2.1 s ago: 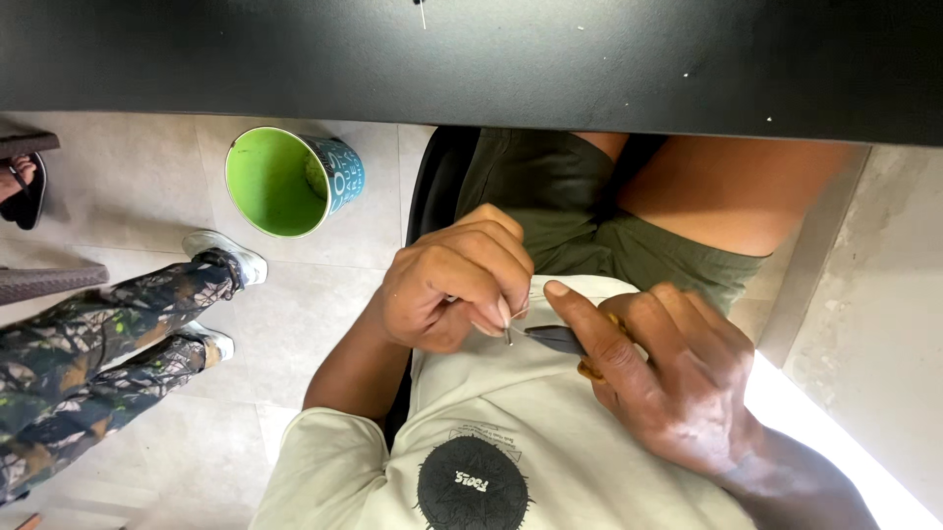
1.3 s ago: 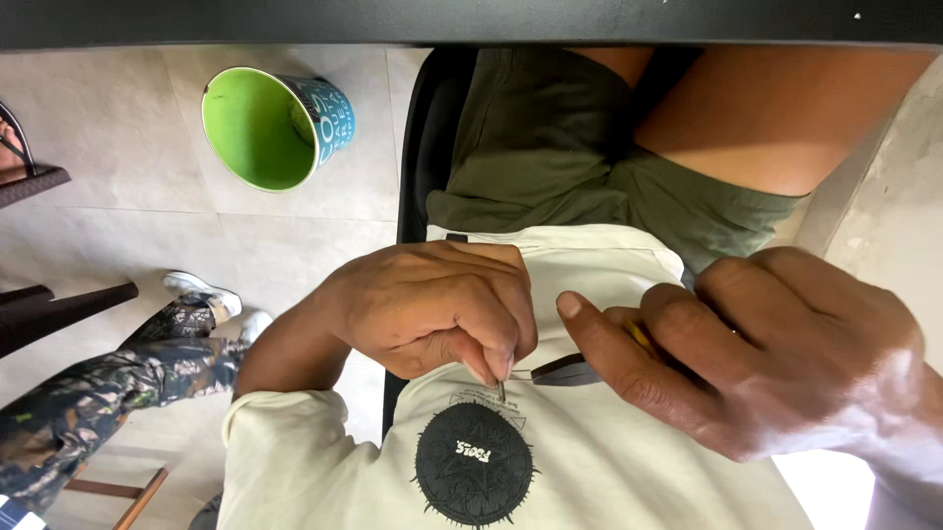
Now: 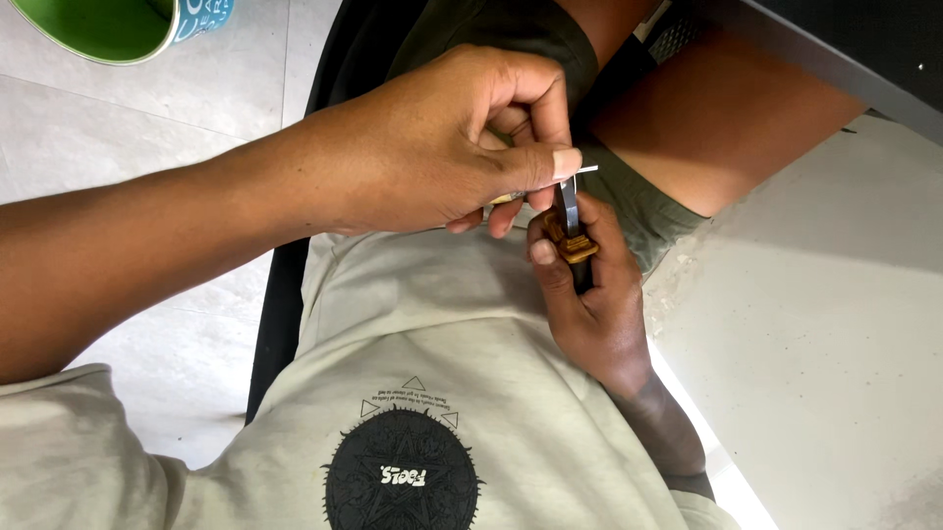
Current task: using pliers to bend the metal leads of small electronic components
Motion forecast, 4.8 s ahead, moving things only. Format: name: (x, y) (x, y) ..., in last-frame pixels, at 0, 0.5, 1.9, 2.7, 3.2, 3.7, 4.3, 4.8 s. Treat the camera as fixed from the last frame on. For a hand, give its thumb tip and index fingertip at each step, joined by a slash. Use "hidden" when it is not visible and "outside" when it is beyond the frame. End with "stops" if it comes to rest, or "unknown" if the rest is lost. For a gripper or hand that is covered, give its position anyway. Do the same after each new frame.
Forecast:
yellow and black pliers: (576, 244) (568, 258) outside outside outside outside outside (927, 251)
yellow-handled screwdriver: (516, 193) (538, 190) hidden (573, 223) (576, 222) (577, 227) (682, 167) (697, 214)
small gray two-lead component: (570, 177) (563, 187) outside hidden hidden hidden hidden hidden
left hand: (584, 164)/(548, 172) (580, 172)/(540, 180) outside/(862, 127) (613, 234)/(577, 244) (618, 233)/(584, 246) (622, 240)/(594, 251) (730, 200)/(817, 124) (756, 251)/(792, 174)
right hand: (542, 243)/(546, 199) (537, 252)/(545, 209) outside outside outside outside outside (770, 220)/(884, 192)

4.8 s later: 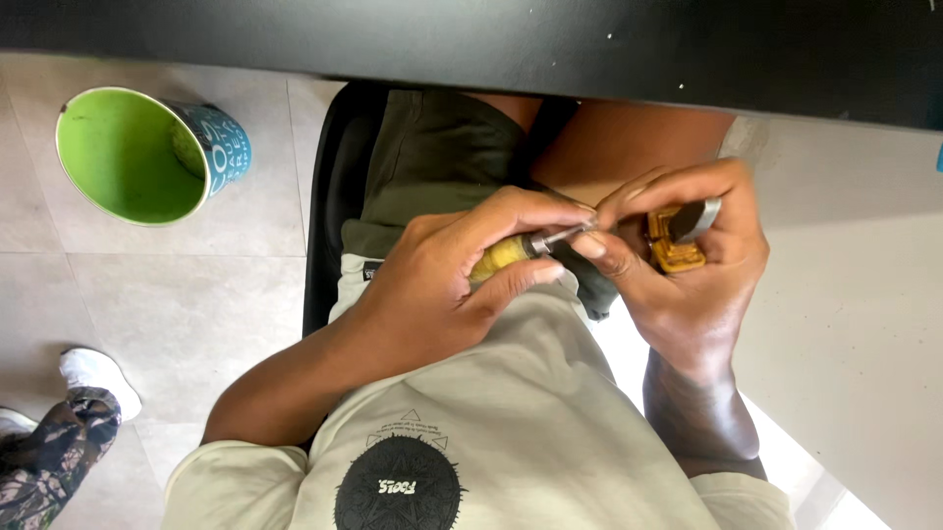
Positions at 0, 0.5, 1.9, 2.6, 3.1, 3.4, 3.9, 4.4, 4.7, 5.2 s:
yellow and black pliers: (679, 236) (547, 265) (556, 273) (561, 295) (566, 298) (630, 401) (607, 375) (585, 295) (576, 293) (578, 288)
yellow-handled screwdriver: (519, 250) (458, 235) (476, 234) (455, 263) (457, 260) (474, 324) (508, 457) (485, 278) (489, 269) (490, 260)
small gray two-lead component: (591, 224) (512, 206) (512, 218) (523, 248) (525, 247) (523, 310) (516, 456) (540, 243) (538, 237) (541, 235)
left hand: (556, 265)/(573, 210) (493, 237)/(501, 213) (485, 235)/(497, 224) (510, 240)/(493, 275) (515, 244)/(515, 266) (517, 433)/(529, 453) (531, 445)/(476, 510) (525, 247)/(543, 263) (527, 238)/(534, 255) (534, 234)/(530, 257)
right hand: (581, 240)/(643, 204) (520, 268)/(523, 227) (517, 269)/(513, 245) (523, 286)/(527, 257) (532, 290)/(533, 261) (614, 387)/(573, 362) (562, 339)/(571, 351) (551, 290)/(547, 249) (544, 286)/(542, 243) (543, 280)/(545, 244)

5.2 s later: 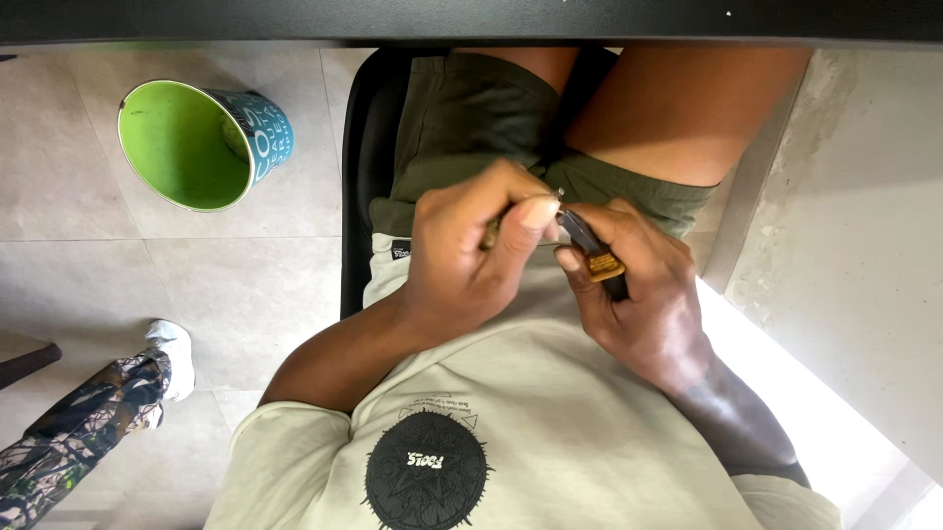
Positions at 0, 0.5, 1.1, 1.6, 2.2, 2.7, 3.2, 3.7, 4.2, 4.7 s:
yellow and black pliers: (601, 261) (627, 250) (621, 249) (622, 223) (609, 259) (508, 286) (523, 276) (526, 274) (526, 278) (582, 301)
yellow-handled screwdriver: (498, 233) (526, 236) (528, 228) (520, 215) (496, 216) (372, 267) (396, 300) (410, 293) (419, 297) (417, 308)
small gray two-lead component: (557, 205) (557, 208) (552, 206) (541, 173) (500, 214) (382, 273) (407, 304) (414, 299) stops
left hand: (541, 202)/(544, 228) (537, 187)/(541, 254) (539, 188)/(543, 239) (519, 197)/(532, 173) (476, 220)/(475, 203) (354, 261)/(379, 265) (390, 289)/(402, 293) (398, 284)/(410, 285) (415, 282)/(420, 294) (412, 305)/(417, 287)
right hand: (563, 253)/(566, 215) (586, 237)/(578, 212) (600, 223)/(583, 211) (631, 200)/(585, 187) (586, 186)/(577, 193) (502, 301)/(473, 208) (513, 239)/(461, 205) (517, 220)/(461, 205) (513, 227)/(459, 212) (595, 268)/(531, 225)

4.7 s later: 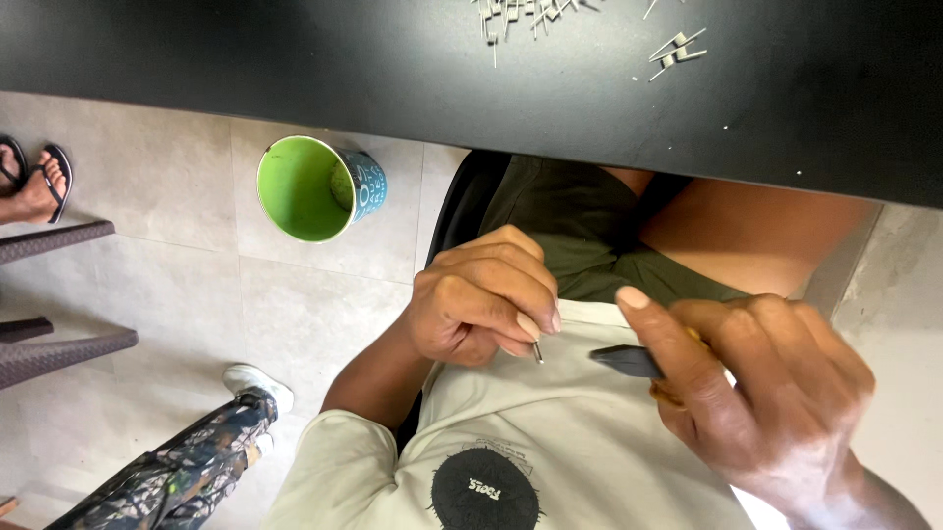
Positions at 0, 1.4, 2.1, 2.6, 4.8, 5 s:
yellow and black pliers: (663, 368) (617, 375) (662, 373) (609, 333) (785, 343) outside
yellow-handled screwdriver: (533, 346) (521, 381) (531, 314) (536, 283) hidden hidden
small gray two-lead component: (535, 342) (524, 378) (569, 304) (588, 272) (878, 84) (878, 84)
left hand: (532, 342)/(534, 331) (518, 365)/(523, 365) (558, 319)/(552, 319) (584, 258)/(555, 279) unknown
right hand: (677, 344)/(627, 300) (621, 347)/(575, 328) (639, 316)/(631, 332) (583, 336)/(585, 300) (752, 347)/(750, 295) (924, 295)/outside

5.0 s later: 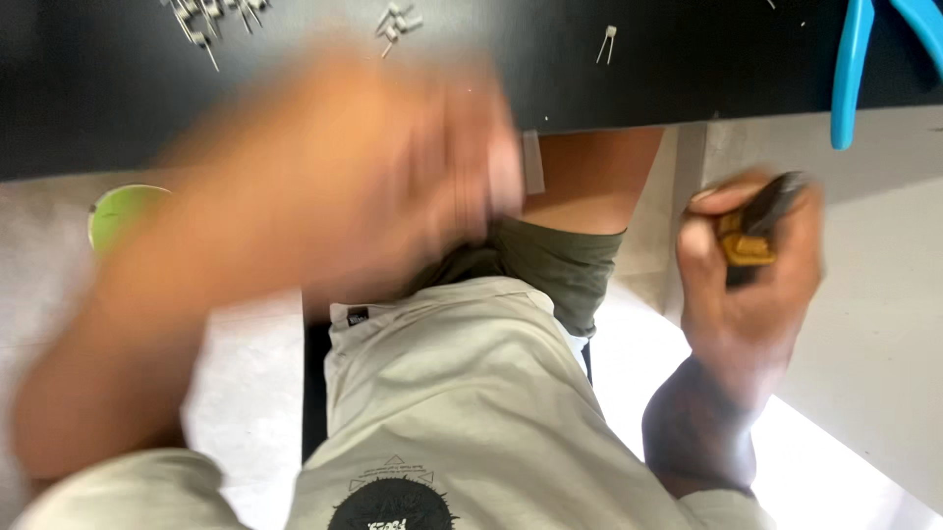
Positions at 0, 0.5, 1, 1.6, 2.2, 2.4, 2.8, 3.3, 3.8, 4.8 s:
yellow and black pliers: (751, 236) (540, 79) (455, 57) (438, 64) (590, 249) (589, 270) (548, 259) (475, 295) (476, 294) (490, 292)
yellow-handled screwdriver: hidden (475, 338) (451, 330) (452, 324) (419, 276) (447, 294) (411, 275) (379, 276) (384, 263) (379, 277)
small gray two-lead component: hidden hidden hidden hidden (498, 232) (512, 261) (452, 240) (430, 246) (429, 242) (439, 249)
left hand: (497, 174)/(473, 214) (500, 340)/(489, 355) (488, 333)/(480, 342) (487, 332)/(488, 328) (459, 288)/(477, 218) (485, 307)/(500, 245) (445, 281)/(451, 243) (407, 270)/(414, 254) (404, 259)/(412, 241) (408, 254)/(415, 264)
right hand: (674, 226)/(700, 204) (523, 34)/(506, 22) (473, 50)/(423, 12) (449, 50)/(398, 21) (501, 242)/(524, 219) (511, 272)/(527, 257) (513, 275)/(541, 241) (449, 297)/(451, 263) (445, 297)/(446, 267) (459, 294)/(460, 271)

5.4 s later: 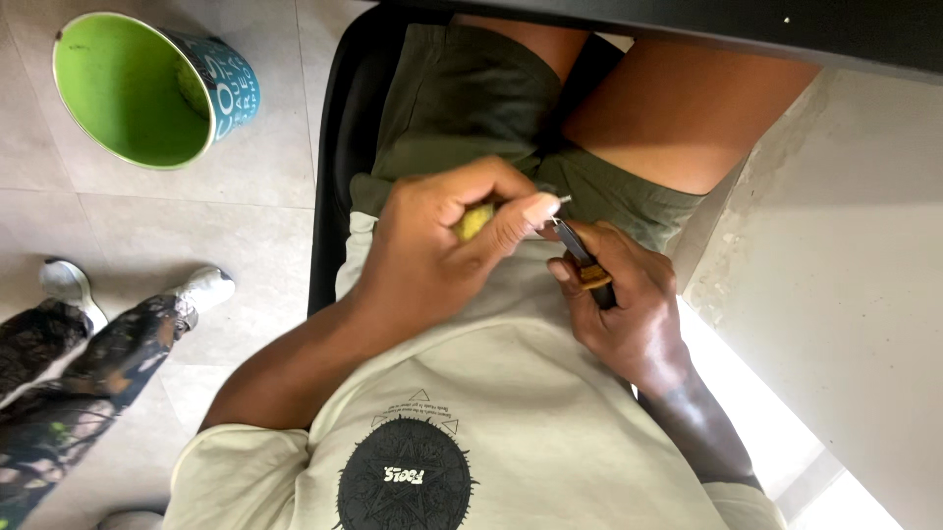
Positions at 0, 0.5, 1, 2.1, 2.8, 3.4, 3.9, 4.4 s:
yellow and black pliers: (591, 272) (652, 380) (712, 304) (663, 266) (680, 263) (706, 248) (727, 296) (667, 297)
yellow-handled screwdriver: (486, 218) (553, 446) hidden (614, 226) (588, 252) (637, 199) (631, 232) (581, 256)
small gray two-lead component: (556, 211) hidden hidden (626, 205) (626, 212) (634, 177) (635, 232) (589, 259)
left hand: (545, 207)/(542, 226) (572, 438)/(527, 479) (636, 340)/(619, 375) (640, 195)/(605, 250) (641, 193)/(606, 277) (640, 204)/(638, 179) (611, 219)/(605, 212) (556, 248)/(570, 231)
right hand: (556, 262)/(555, 226) (650, 331)/(598, 332) (668, 266)/(666, 253) (625, 248)/(635, 212) (671, 233)/(641, 214) (695, 223)/(672, 186) (730, 234)/(707, 195) (701, 287)/(659, 202)

